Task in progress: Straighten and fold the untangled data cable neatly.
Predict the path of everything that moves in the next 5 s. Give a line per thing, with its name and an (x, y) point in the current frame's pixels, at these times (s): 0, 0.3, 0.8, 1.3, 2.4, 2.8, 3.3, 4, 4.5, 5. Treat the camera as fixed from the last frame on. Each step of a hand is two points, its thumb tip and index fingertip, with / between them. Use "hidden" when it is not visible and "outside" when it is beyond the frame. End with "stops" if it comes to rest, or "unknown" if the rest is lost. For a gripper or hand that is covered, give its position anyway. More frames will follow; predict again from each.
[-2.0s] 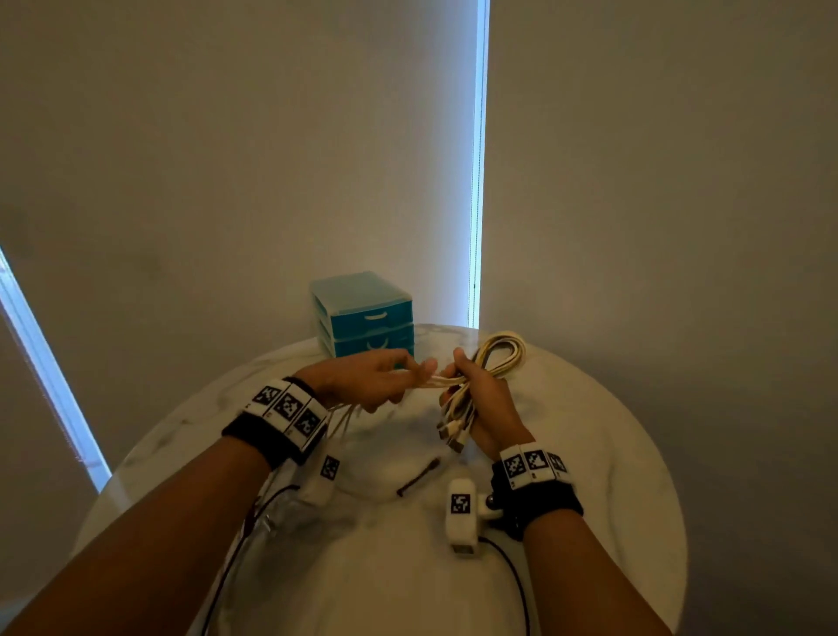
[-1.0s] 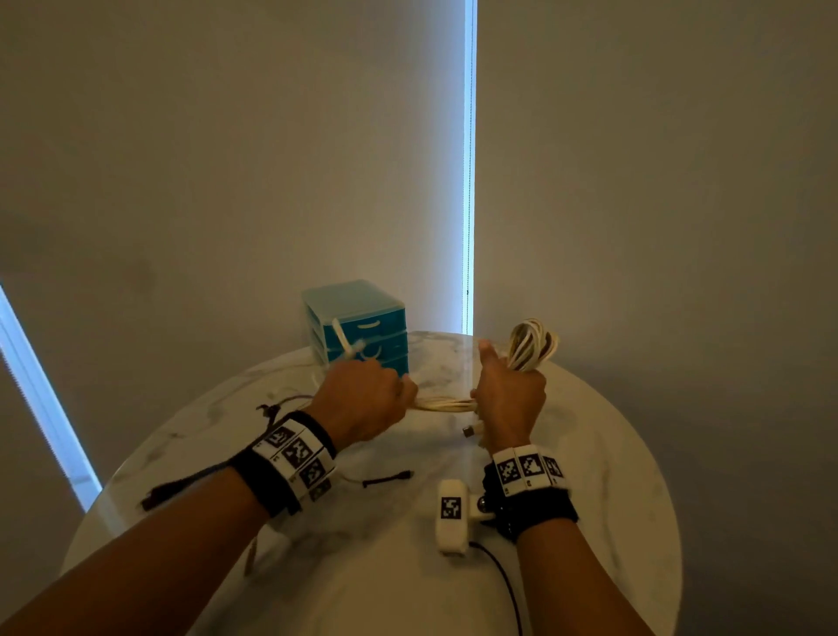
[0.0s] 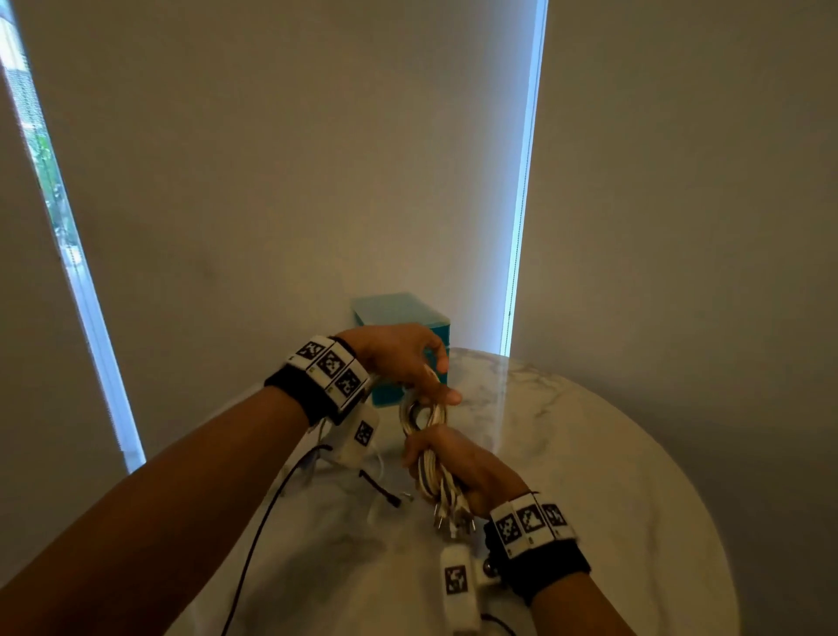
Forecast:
bundle of white data cables: (432, 452) (445, 440) (449, 438) (461, 419) (440, 448) (472, 419) (504, 417) (495, 420) (522, 422) (507, 423)
left hand: (456, 398)/(442, 375) (438, 410)/(468, 384) (448, 397)/(469, 402) (478, 381)/(499, 379) (463, 391)/(471, 400) (488, 381)/(521, 357) (489, 422)/(483, 405) (469, 439)/(463, 458) (482, 458)/(475, 435) (472, 460)/(459, 458)
right hand: (404, 461)/(413, 462) (422, 454)/(440, 451) (418, 453)/(424, 449) (433, 419)/(434, 429) (383, 432)/(396, 426) (437, 407)/(434, 421) (474, 393)/(467, 402) (476, 394)/(469, 408) (505, 399)/(497, 404) (482, 389)/(489, 420)

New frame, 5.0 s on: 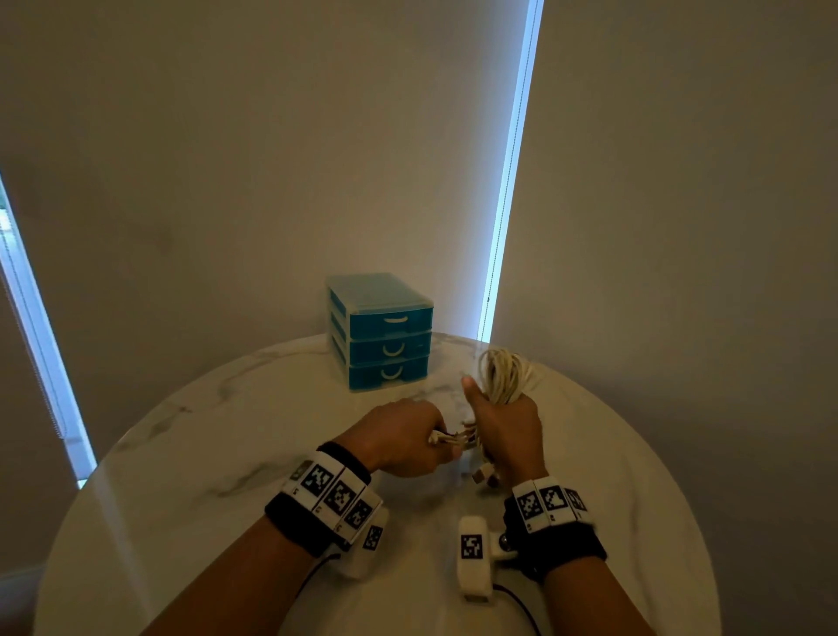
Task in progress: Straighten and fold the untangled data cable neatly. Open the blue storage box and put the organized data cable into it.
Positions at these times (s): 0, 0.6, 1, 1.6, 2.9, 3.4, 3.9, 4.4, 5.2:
bundle of white data cables: (495, 409) (435, 431) (447, 427) (472, 413) (438, 396) (454, 379) (456, 382) (457, 380) (509, 347)
blue plastic drawer with white handle: (392, 321) (392, 321) (392, 321) (392, 321) (392, 321) (404, 320) (405, 337) (390, 354) (408, 383)
left hand: (459, 447)/(444, 445) (425, 443)/(414, 436) (426, 379)/(423, 394) (426, 377)/(442, 370) (413, 342)/(428, 330) (395, 349)/(391, 328) (397, 337)/(389, 346) (343, 356)/(364, 314) (380, 304)/(374, 297)
right hand: (469, 374)/(476, 405) (399, 422)/(395, 427) (427, 451)/(423, 438) (452, 415)/(448, 420) (406, 383)/(403, 387) (437, 354)/(419, 354) (439, 362)/(429, 365) (438, 362)/(421, 362) (484, 332)/(481, 338)

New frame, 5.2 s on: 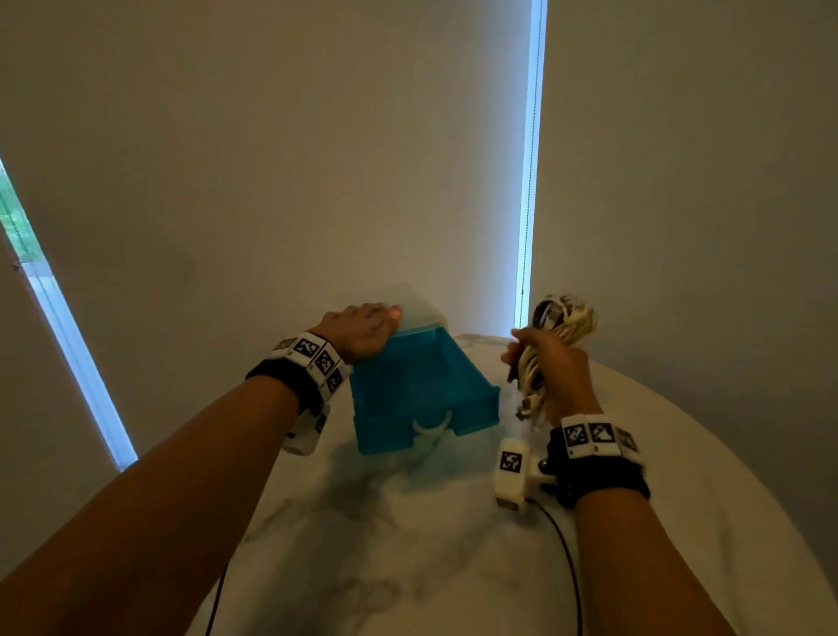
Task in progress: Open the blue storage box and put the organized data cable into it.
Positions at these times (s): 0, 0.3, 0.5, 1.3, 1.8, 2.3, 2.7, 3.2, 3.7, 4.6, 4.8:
bundle of white data cables: (546, 349) (455, 270) (415, 365) (434, 374) (438, 378) (440, 379) (429, 381) (422, 367) (426, 364) (422, 360) (419, 352)
blue plastic drawer with white handle: (419, 391) (419, 391) (419, 391) (419, 391) (419, 391) (419, 391) (422, 422) (425, 402) (422, 397) (420, 390) (412, 384)
blue three-drawer storage box: (397, 338) (388, 367) (388, 367) (388, 367) (388, 367) (388, 367) (388, 367) (388, 367) (398, 370) (393, 367) (389, 366)
left hand: (397, 314)/(392, 306) (396, 319)/(388, 315) (380, 324)/(389, 313) (409, 323)/(392, 312) (423, 334)/(397, 311) (429, 340)/(396, 314) (426, 341)/(395, 313) (417, 324)/(398, 313) (416, 350)/(400, 313) (421, 346)/(402, 314) (418, 351)/(402, 312)
right hand: (516, 335)/(513, 342) (436, 305)/(463, 298) (409, 403)/(438, 388) (403, 332)/(445, 336) (425, 335)/(455, 340) (431, 342)/(449, 322) (454, 486)/(441, 357) (461, 427)/(446, 375) (448, 413)/(451, 347) (455, 399)/(446, 344) (436, 384)/(433, 339)

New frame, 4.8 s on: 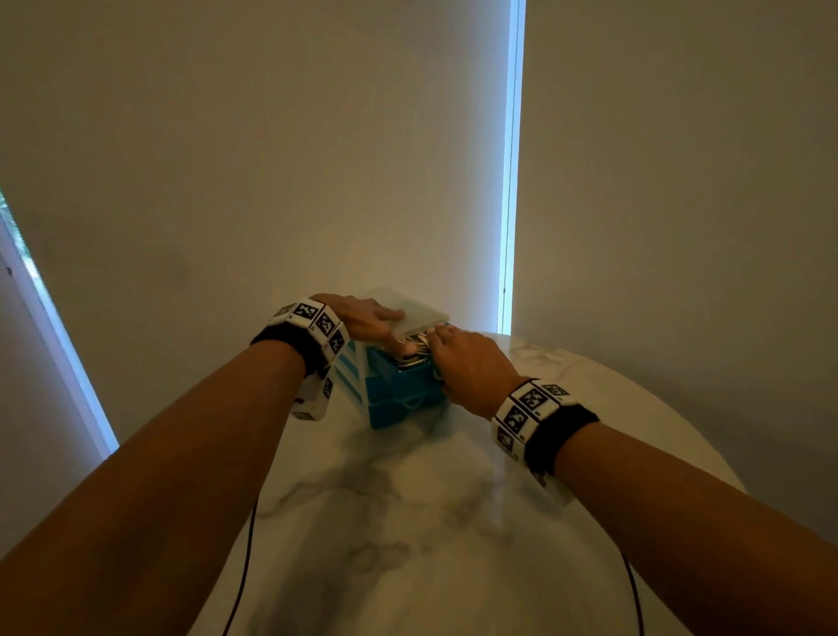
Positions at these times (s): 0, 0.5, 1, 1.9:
blue plastic drawer with white handle: (416, 371) (418, 367) (426, 358) (410, 336)
blue three-drawer storage box: (392, 358) (396, 363) (403, 352) (401, 342)
left hand: (417, 343)/(399, 309) (413, 356)/(402, 310) (407, 335)/(408, 309) (403, 329)/(406, 306)
right hand: (435, 373)/(431, 332) (437, 373)/(431, 337) (450, 359)/(455, 345) (442, 329)/(454, 327)

